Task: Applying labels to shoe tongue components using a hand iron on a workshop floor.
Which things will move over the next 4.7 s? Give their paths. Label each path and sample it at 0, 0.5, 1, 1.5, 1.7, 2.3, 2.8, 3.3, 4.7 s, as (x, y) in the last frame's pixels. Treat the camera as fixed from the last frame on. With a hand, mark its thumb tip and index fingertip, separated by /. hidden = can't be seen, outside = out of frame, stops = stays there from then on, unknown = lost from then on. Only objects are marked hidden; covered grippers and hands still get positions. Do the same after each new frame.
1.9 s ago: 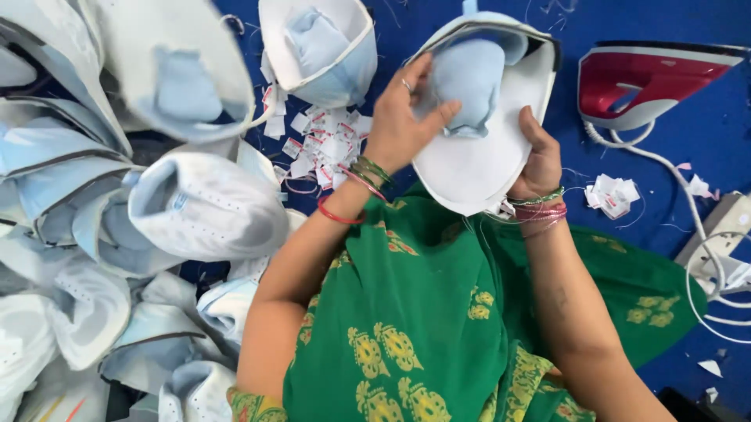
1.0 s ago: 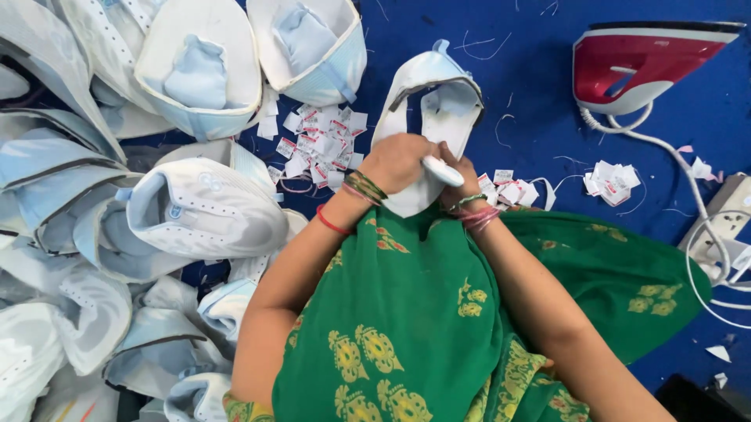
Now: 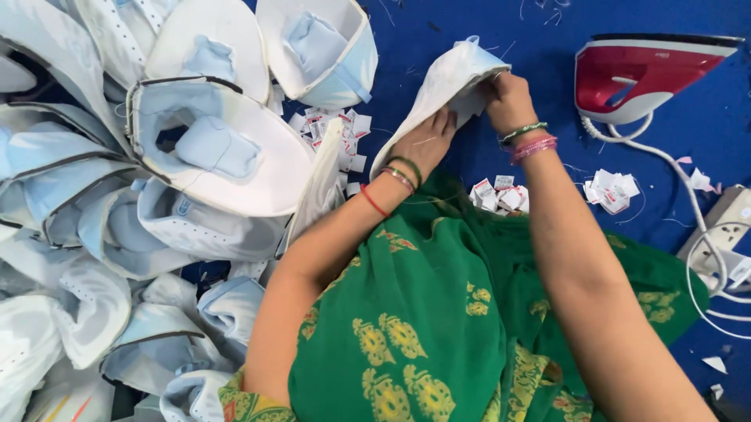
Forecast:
white and blue shoe upper with black edging: (446, 100) (420, 100) (420, 97) (426, 97) (422, 91) (432, 54) (444, 64) (442, 57) (450, 58)
left hand: (441, 133)/(451, 110) (425, 127)/(436, 93) (433, 112)/(440, 105) (434, 124)/(447, 108) (431, 125)/(436, 106) (452, 83)/(462, 65) (449, 105)/(454, 75) (446, 82)/(454, 62) (461, 88)/(473, 64)
right hand: (484, 89)/(474, 74) (447, 127)/(449, 85) (459, 117)/(449, 103) (455, 114)/(450, 90) (453, 90)/(453, 88) (471, 51)/(473, 46) (476, 68)/(471, 60) (477, 92)/(467, 64) (464, 139)/(477, 92)

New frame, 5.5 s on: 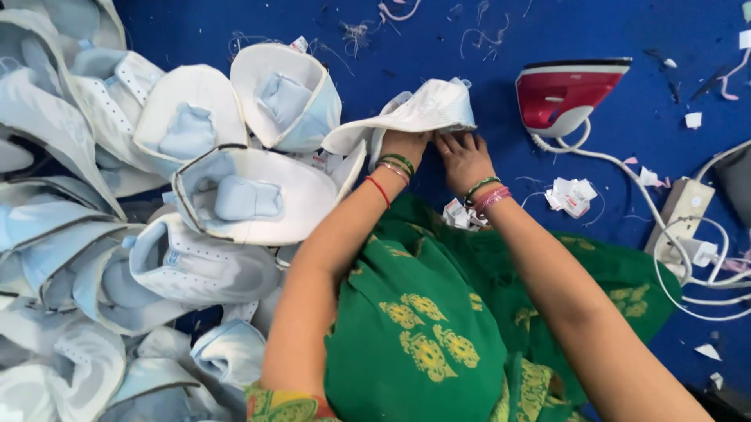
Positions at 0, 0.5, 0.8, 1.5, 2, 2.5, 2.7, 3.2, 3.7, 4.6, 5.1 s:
white and blue shoe upper with black edging: (405, 117) (392, 106) (406, 103) (434, 103) (459, 105) (432, 118) (422, 136) (396, 182) (396, 202) (406, 208) (416, 213)
white and blue shoe upper with black edging: (252, 196) (252, 196) (252, 196) (252, 196) (270, 210) (133, 221) stops
white and blue shoe upper: (347, 173) (347, 173) (347, 173) (347, 173) (289, 233) (194, 314) stops
small white label with red print: hidden hidden hidden hidden hidden hidden hidden hidden (296, 185) (414, 154) (418, 152)
left hand: (424, 133)/(427, 117) (363, 95)/(365, 79) (368, 105)/(364, 82) (392, 149)/(381, 105) (253, 183)/(228, 162) (357, 152)/(343, 108) (423, 160)/(413, 127) (362, 138)/(357, 134) (304, 191)/(291, 187) (411, 151)/(411, 145) (414, 150)/(411, 139)
right hand: (448, 164)/(435, 136) (447, 139)/(440, 125) (450, 131)/(447, 122) (477, 121)/(446, 107) (525, 104)/(470, 99) (497, 116)/(460, 101) (475, 126)/(449, 117) (412, 209)/(393, 186) (391, 196)/(373, 185) (407, 199)/(413, 181) (408, 199)/(420, 157)

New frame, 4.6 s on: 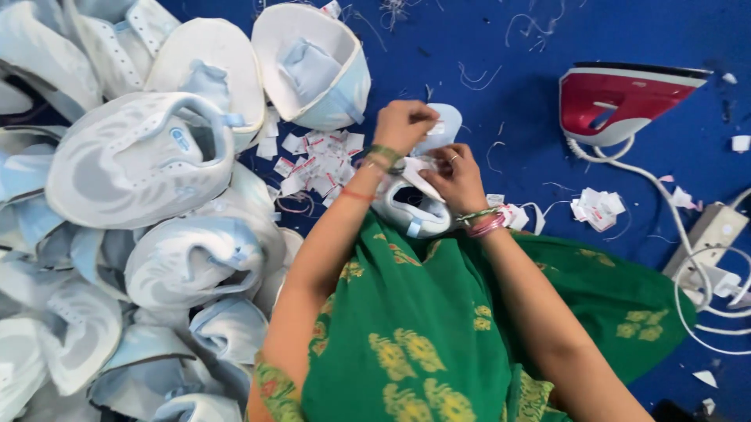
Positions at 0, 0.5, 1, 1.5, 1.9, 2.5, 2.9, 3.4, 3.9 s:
red and white iron: (620, 102) (620, 102) (620, 102) (585, 70) (489, 120) (458, 113) (468, 110) (453, 100) (624, 14)
white and blue shoe upper with black edging: (419, 182) (429, 188) (424, 185) (429, 183) (422, 191) (416, 180) (416, 184) (418, 180) outside
left hand: (433, 120)/(434, 113) (436, 120)/(434, 106) (415, 146)/(430, 121) (413, 150)/(430, 119) (429, 153)/(437, 129) (453, 202)/(443, 169) (454, 201)/(445, 168) (450, 196)/(442, 177) (432, 47)/outside
right hand: (421, 173)/(430, 154) (422, 172)/(441, 128) (458, 153)/(474, 130) (565, 93)/(585, 84) (446, 130)/(465, 98) (435, 105)/(459, 86) (437, 109)/(455, 80) (435, 97)/(460, 75) (609, 40)/(635, 35)

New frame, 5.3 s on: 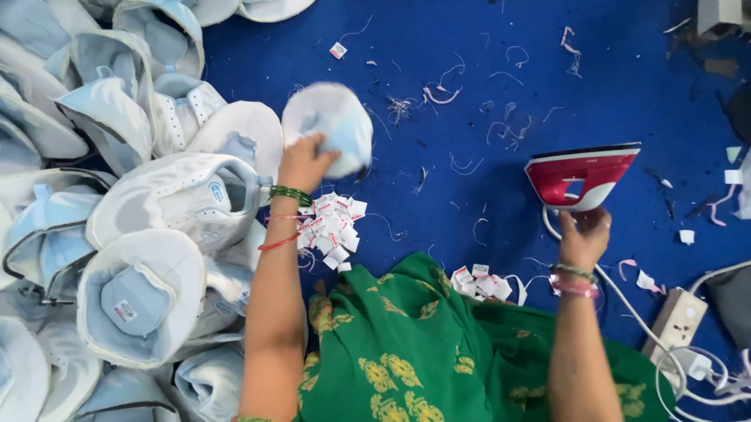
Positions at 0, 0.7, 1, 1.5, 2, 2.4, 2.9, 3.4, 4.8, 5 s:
red and white iron: (578, 177) (585, 192) stops
white and blue shoe upper: (327, 129) (483, 187) (477, 202) (443, 252) (437, 248) (435, 253) (436, 254) (430, 251) stops
small white label with red print: hidden hidden hidden hidden hidden hidden (572, 282) (556, 268) (445, 203) (448, 204)
left hand: (339, 157)/(328, 146) (430, 173)/(437, 156) (474, 221)/(464, 201) (440, 238)/(432, 216) (440, 253)/(449, 239) (437, 262)/(445, 249) (436, 257)/(447, 245) (432, 255)/(442, 242) (441, 244)/(437, 207) (443, 242)/(441, 207)
right hand: (554, 211)/(582, 202) (507, 213)/(483, 197) (510, 225)/(495, 212) (430, 289)/(429, 271) (480, 280)/(495, 271) (510, 271)/(509, 268) (559, 282)/(570, 277) (553, 274)/(563, 268) (493, 212)/(494, 211) (548, 213)/(575, 215)

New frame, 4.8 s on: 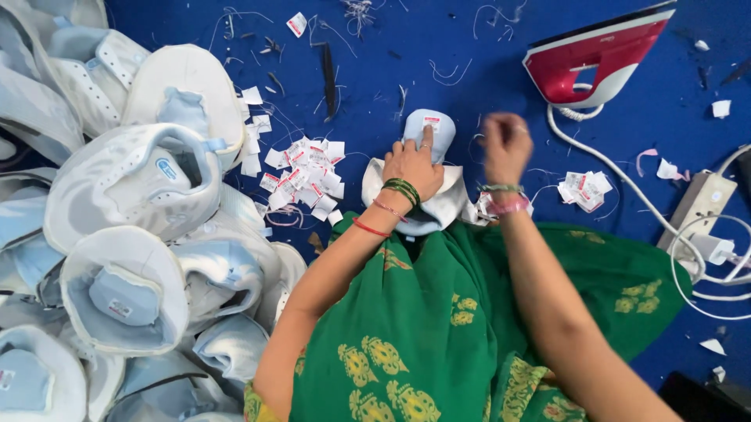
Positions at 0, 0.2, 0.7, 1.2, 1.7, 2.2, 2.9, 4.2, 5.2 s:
red and white iron: (590, 59) (590, 59) (489, 111) (473, 110) (451, 139) (439, 99) outside (624, 122) (624, 122)
white and blue shoe upper: (184, 100) (184, 100) (184, 100) (184, 100) (184, 100) (184, 100) (184, 100) (337, 70) (444, 191)
left hand: (435, 168)/(425, 126) (437, 166)/(429, 125) (439, 172)/(428, 125) (450, 199)/(429, 158) (449, 202)/(433, 158) (444, 194)/(424, 153) unknown
right hand: (491, 119)/(491, 118) (557, 109)/(590, 104) (479, 105)/(503, 67) (444, 108)/(458, 68) (441, 136)/(441, 99) (420, 102)/(430, 60) (594, 10)/outside (427, 194)/(465, 133) (421, 259)/(423, 226)

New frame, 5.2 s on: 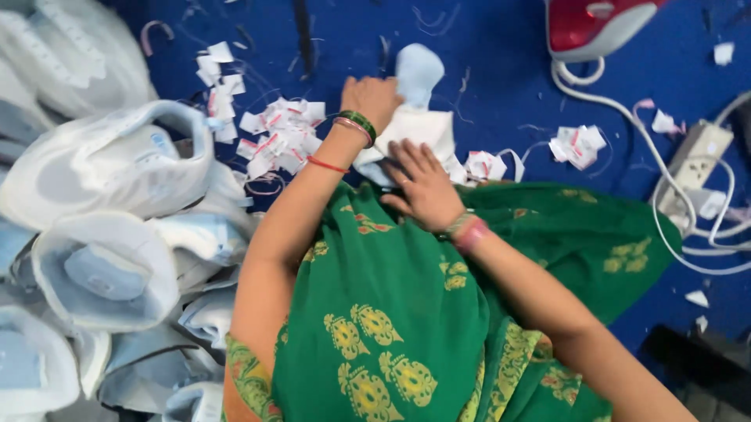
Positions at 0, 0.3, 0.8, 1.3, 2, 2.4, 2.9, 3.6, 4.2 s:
red and white iron: (598, 26) (598, 26) (598, 26) (598, 26) (598, 26) (598, 26) (452, 68) (412, 81) (414, 44)
white and blue shoe upper: (411, 123) (393, 131) (403, 137) (394, 136) (384, 143) (385, 142) (388, 143) (385, 140) (382, 137)
small white label with red print: hidden hidden (565, 138) (525, 103) (406, 78) (404, 80) (408, 79) (405, 79) (401, 78)
left hand: (408, 106)/(399, 102) (413, 127)/(414, 109) (410, 131)/(416, 115) (406, 137)/(411, 121) (405, 124)/(396, 82) (406, 122)/(398, 83) (410, 121)/(401, 80) (432, 168)/(412, 113) (431, 169)/(408, 114)
right hand: (388, 194)/(389, 160) (458, 152)/(460, 142) (561, 143)/(570, 144) (530, 109)/(531, 103) (414, 71)/(409, 65) (533, 77)/(574, 73) (446, 70)/(478, 33) (395, 73)/(417, 32) (393, 49)/(416, 4)

